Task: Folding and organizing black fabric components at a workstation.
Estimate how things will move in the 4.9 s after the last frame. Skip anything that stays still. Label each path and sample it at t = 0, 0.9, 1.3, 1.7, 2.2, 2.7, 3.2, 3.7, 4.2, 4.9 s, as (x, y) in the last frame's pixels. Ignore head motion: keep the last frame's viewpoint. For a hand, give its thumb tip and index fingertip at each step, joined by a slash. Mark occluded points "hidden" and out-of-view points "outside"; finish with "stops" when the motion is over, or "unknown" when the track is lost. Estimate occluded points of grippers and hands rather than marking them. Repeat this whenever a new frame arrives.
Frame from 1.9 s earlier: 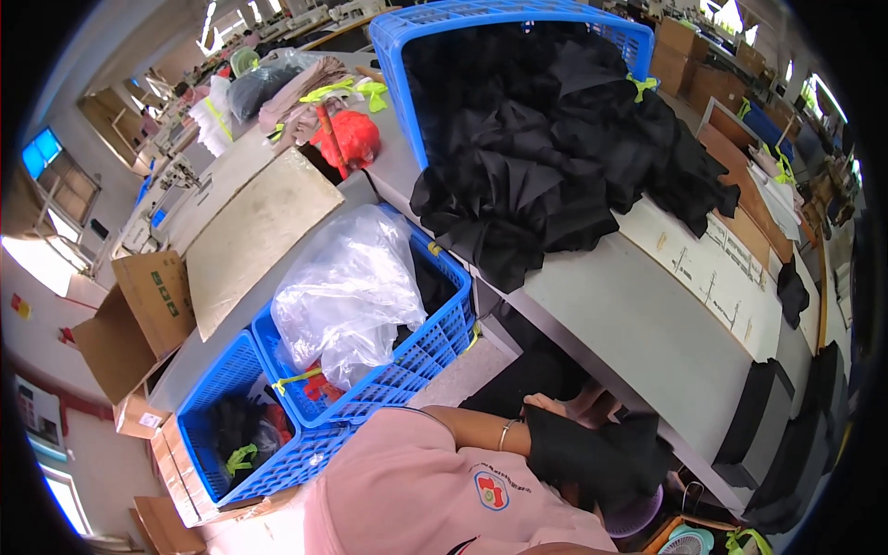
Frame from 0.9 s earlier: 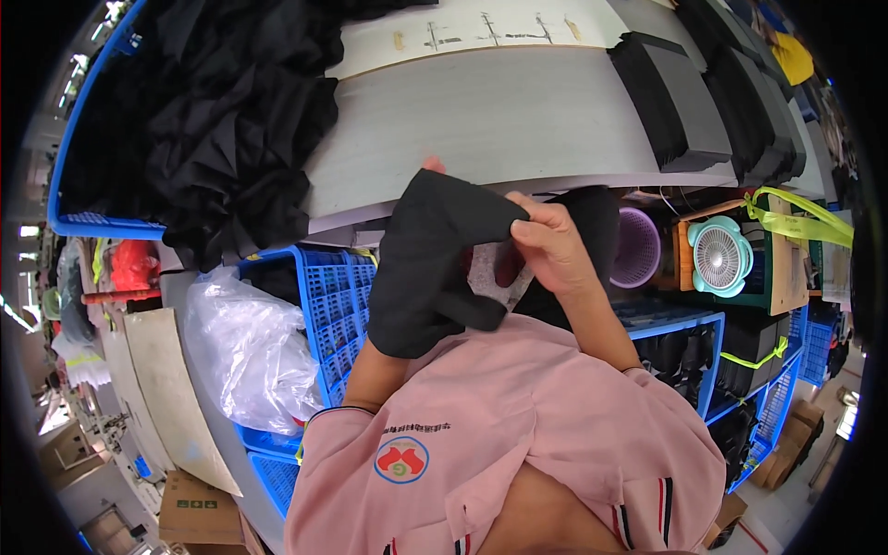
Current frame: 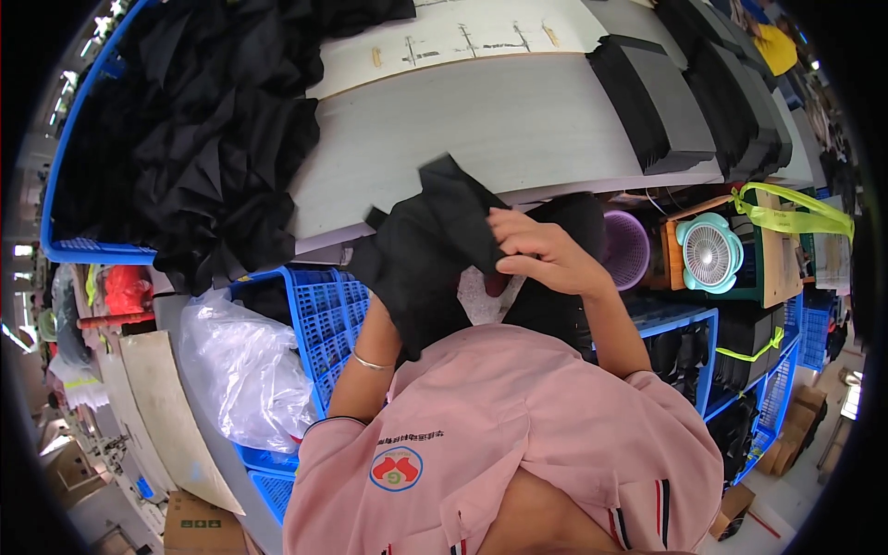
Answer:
black fabric sleeve with strap loop: (430, 250) (467, 132) (468, 133) (473, 129) (454, 111) (467, 117) (467, 117) (467, 117) (467, 117) (477, 105)
stiff dark gray insert panel: (669, 97) (669, 97) (669, 97) (669, 97) (669, 97) (669, 97) (669, 90) (585, 193) (551, 222) (529, 219)
left hand: (463, 251)/(465, 223) (414, 165)/(416, 157) (457, 169)/(462, 158) (460, 154)/(457, 142) (460, 155)/(436, 137) (440, 141)/(416, 105) (483, 224)/(483, 208) (543, 219)/(564, 224) (562, 245)/(570, 224) (442, 181)/(454, 148)
right hand: (504, 261)/(505, 252) (493, 173)/(500, 159) (497, 158)/(490, 154) (488, 160)/(482, 153) (497, 166)/(506, 142) (535, 177)/(553, 148) (661, 115)/(674, 111) (570, 262)/(574, 226) (566, 295)/(582, 269) (544, 262)/(548, 226)

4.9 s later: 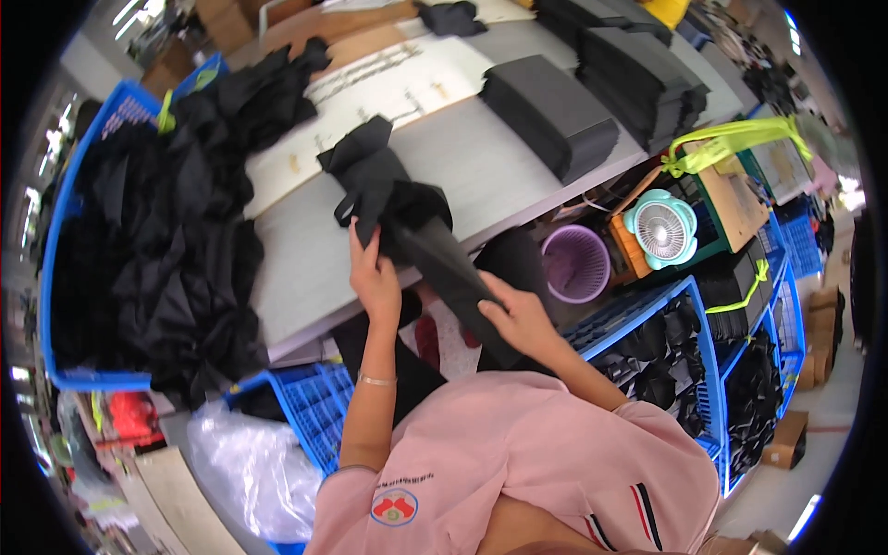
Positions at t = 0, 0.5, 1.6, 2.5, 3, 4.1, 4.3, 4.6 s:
black fabric sleeve with strap loop: (382, 187) (395, 176) (420, 234) (406, 250) (423, 225) (407, 215) (408, 219) (396, 225)
stiff dark gray insert panel: (452, 275) (428, 249) hidden hidden hidden hidden hidden hidden
left hand: (377, 261)/(378, 229) (385, 249)/(387, 242) (431, 307)/(402, 261) (424, 314)/(410, 261) (397, 301)/(393, 277) (398, 292)/(379, 285) (406, 304)/(400, 301) (427, 251)/(432, 229)
right hand: (485, 307)/(480, 273) (473, 305)/(462, 263) (452, 240)/(438, 232) (457, 260)/(432, 250) (434, 266)/(434, 244) (409, 291)/(409, 272) (417, 295)/(419, 282) (421, 320)/(417, 306)

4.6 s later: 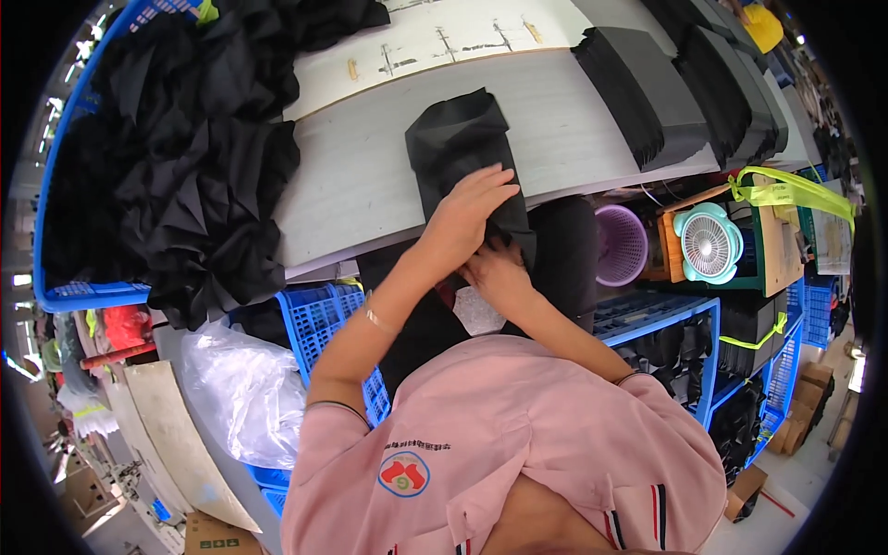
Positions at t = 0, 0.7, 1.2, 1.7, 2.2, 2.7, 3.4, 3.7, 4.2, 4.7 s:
black fabric sleeve with strap loop: (465, 164) (461, 186) (490, 256) (544, 280) (640, 415) hidden hidden hidden hidden hidden
black fabric sleeve with strap loop: hidden hidden hidden hidden hidden hidden (226, 183) (226, 183) (299, 186) (469, 161)
left hand: (490, 199)/(502, 177) (441, 232)/(426, 211) (443, 283)/(443, 257) (492, 280)/(491, 248) (515, 296)/(519, 279) (141, 443)/(193, 260) unknown
right hand: (460, 269)/(458, 253) (469, 287)/(471, 275) (541, 249)/(532, 229) (589, 273)/(596, 261) (651, 426)/(650, 431) (673, 321)/(686, 313) (501, 205)/(491, 188) (314, 162)/(295, 153) (387, 162)/(376, 150) (472, 245)/(458, 218)

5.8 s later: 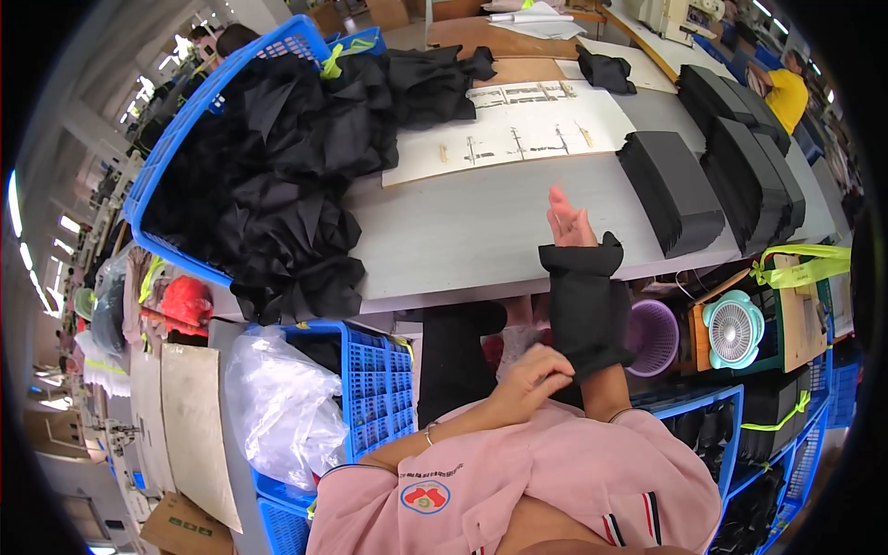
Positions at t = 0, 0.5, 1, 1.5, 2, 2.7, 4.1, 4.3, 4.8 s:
black fabric sleeve with strap loop: (587, 305) (571, 341) (581, 281) (562, 276) (496, 272) (513, 333) (435, 350) (445, 349) (457, 364)
left hand: (565, 385)/(568, 378) (517, 311)/(516, 304) (528, 323)/(509, 276) (493, 277)/(499, 280) (447, 221)/(451, 226) (474, 297)/(495, 300) (443, 278)/(412, 251) (444, 280)/(411, 256) (468, 293)/(436, 265)
right hand: (581, 212)/(558, 195) (527, 269)/(510, 253) (529, 274)/(530, 258) (503, 252)/(505, 245) (528, 313)/(529, 298) (530, 278)/(515, 285) (525, 289)/(524, 276) (529, 296)/(526, 287) (530, 323)/(522, 322)

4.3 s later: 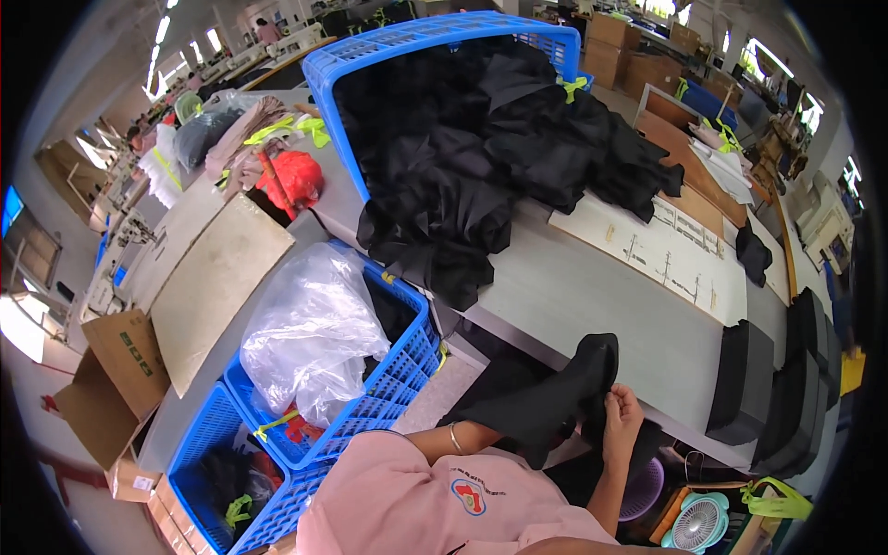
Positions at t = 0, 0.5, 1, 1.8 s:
black fabric sleeve with strap loop: (552, 402) (551, 421) (557, 389) (557, 393)
left hand: (566, 342)/(560, 305) (577, 366)/(571, 327) (558, 352)/(556, 314) (545, 397)/(557, 386)
right hand: (608, 398)/(609, 389) (595, 420)/(589, 415) (631, 397)/(619, 395) (613, 390)/(620, 375)

